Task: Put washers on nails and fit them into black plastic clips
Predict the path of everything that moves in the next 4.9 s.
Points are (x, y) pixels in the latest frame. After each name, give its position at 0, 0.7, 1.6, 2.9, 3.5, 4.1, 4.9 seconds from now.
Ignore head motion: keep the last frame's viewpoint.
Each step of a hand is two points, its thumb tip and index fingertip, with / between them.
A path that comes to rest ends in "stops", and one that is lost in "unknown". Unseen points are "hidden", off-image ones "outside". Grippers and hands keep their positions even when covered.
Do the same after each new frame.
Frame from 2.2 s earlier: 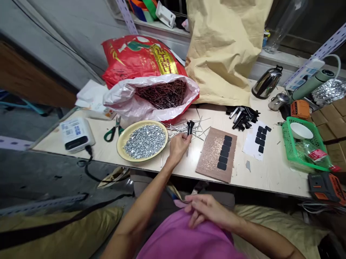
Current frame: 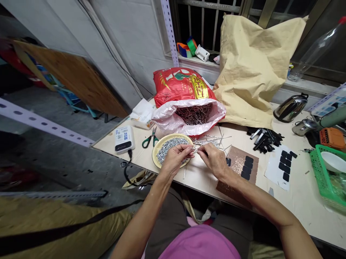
small bunch of black clips with nails: (203, 152) (217, 156) (220, 157) (224, 162) (249, 168) (253, 178) (254, 173)
left hand: (194, 148)/(192, 147) (204, 150)/(200, 152) (209, 153)/(202, 164) (215, 153)/(208, 162) (225, 158)/(227, 167) (232, 178)/(237, 167) (231, 178)/(237, 167)
right hand: (198, 151)/(198, 152) (206, 152)/(207, 154) (211, 157)/(211, 158) (220, 161)/(219, 160) (250, 168)/(243, 165) (257, 175)/(252, 175) (257, 174)/(254, 176)

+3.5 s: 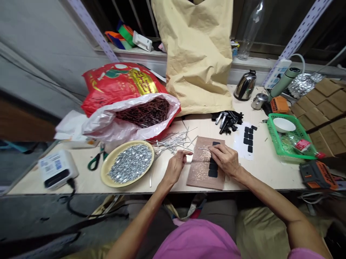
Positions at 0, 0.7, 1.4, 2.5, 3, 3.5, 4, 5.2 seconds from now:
small bunch of black clips with nails: (212, 150) (223, 158) (223, 153) (223, 166) (225, 154) (222, 172) (204, 215) hidden
left hand: (181, 149)/(192, 157) (203, 164)/(207, 153) (203, 165)/(206, 153) (202, 165)/(207, 153) (201, 165)/(205, 153) (202, 164)/(205, 153) (200, 162)/(202, 153) (158, 147)/(161, 145)
right hand: (212, 151)/(207, 149) (225, 154)/(222, 156) (226, 153)/(225, 156) (224, 158)/(223, 163) (227, 152)/(227, 156) (223, 169)/(224, 175) (193, 201)/(195, 207) (179, 138)/(181, 142)

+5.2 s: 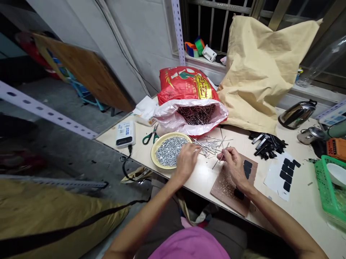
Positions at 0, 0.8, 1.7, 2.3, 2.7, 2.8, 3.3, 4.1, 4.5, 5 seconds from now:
large bunch of black plastic clips: (265, 145) (265, 145) (266, 147) (232, 146) (239, 153) (236, 153) (232, 150) (233, 152) (234, 154) (207, 154)
single black plastic clip: hidden hidden hidden hidden (268, 156) (268, 156) (256, 154) (268, 155) (252, 160) hidden
left hand: (198, 149)/(200, 149) (200, 148)/(199, 148) (245, 142)/(238, 143) (239, 141)/(240, 143) (248, 156)/(246, 154) (248, 161)/(246, 157) (244, 155)/(241, 157) (245, 160)/(244, 152) (240, 158)/(237, 154) (222, 161)/(217, 160)
right hand: (223, 150)/(221, 154) (238, 146)/(237, 147) (259, 138)/(261, 136) (258, 150)/(258, 150) (247, 158)/(245, 151) (248, 161)/(244, 152) (258, 152)/(250, 152) (265, 162)/(269, 160) (248, 163)/(249, 158) (222, 133)/(224, 138)

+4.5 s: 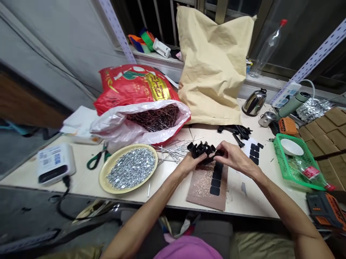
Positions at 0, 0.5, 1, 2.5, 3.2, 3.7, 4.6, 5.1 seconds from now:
large bunch of black plastic clips: (202, 151) (173, 157) (174, 155) hidden (181, 188) (177, 178) (179, 168) (176, 165)
left hand: (208, 154)/(206, 150) (189, 162)/(187, 161) (184, 158)/(182, 156) unknown
right hand: (216, 157)/(216, 151) (189, 131)/(193, 136) (191, 133)/(189, 120) (214, 148)/(212, 150) (222, 179)/(222, 175) (204, 148)/(206, 150) (184, 150)/(185, 145) (181, 148)/(180, 147)

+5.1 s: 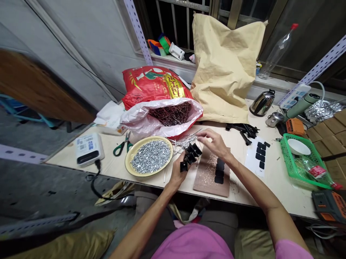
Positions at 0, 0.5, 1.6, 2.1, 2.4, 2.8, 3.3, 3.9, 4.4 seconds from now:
large bunch of black plastic clips: (190, 156) hidden (184, 147) (186, 146) (186, 146) (187, 145) (187, 145) (180, 144) (190, 144)
right hand: (195, 140)/(194, 140) (201, 137)/(200, 137) (198, 127)/(200, 126) (201, 127)/(197, 126) (205, 131)/(203, 133) (196, 127)/(196, 129) (187, 134)/(183, 131) (197, 132)/(195, 133) (193, 122)/(188, 112)

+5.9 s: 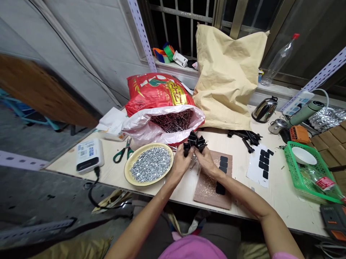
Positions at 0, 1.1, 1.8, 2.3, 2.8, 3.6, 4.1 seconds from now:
large bunch of black plastic clips: (194, 143) (184, 144) (189, 154) (193, 151) (192, 149) (190, 155) (190, 153)
left hand: (194, 145)/(192, 145) (192, 143)/(189, 143) (196, 152)/(194, 156) (193, 151)/(192, 149) (188, 153)/(190, 152) (158, 152)/(161, 152) (153, 153)/(156, 154)
right hand: (191, 148)/(188, 141) (189, 151)/(186, 143) (183, 164)/(183, 162) (186, 159)/(186, 153) (189, 159)/(192, 145) (195, 160)/(186, 157) (190, 157)/(184, 153)

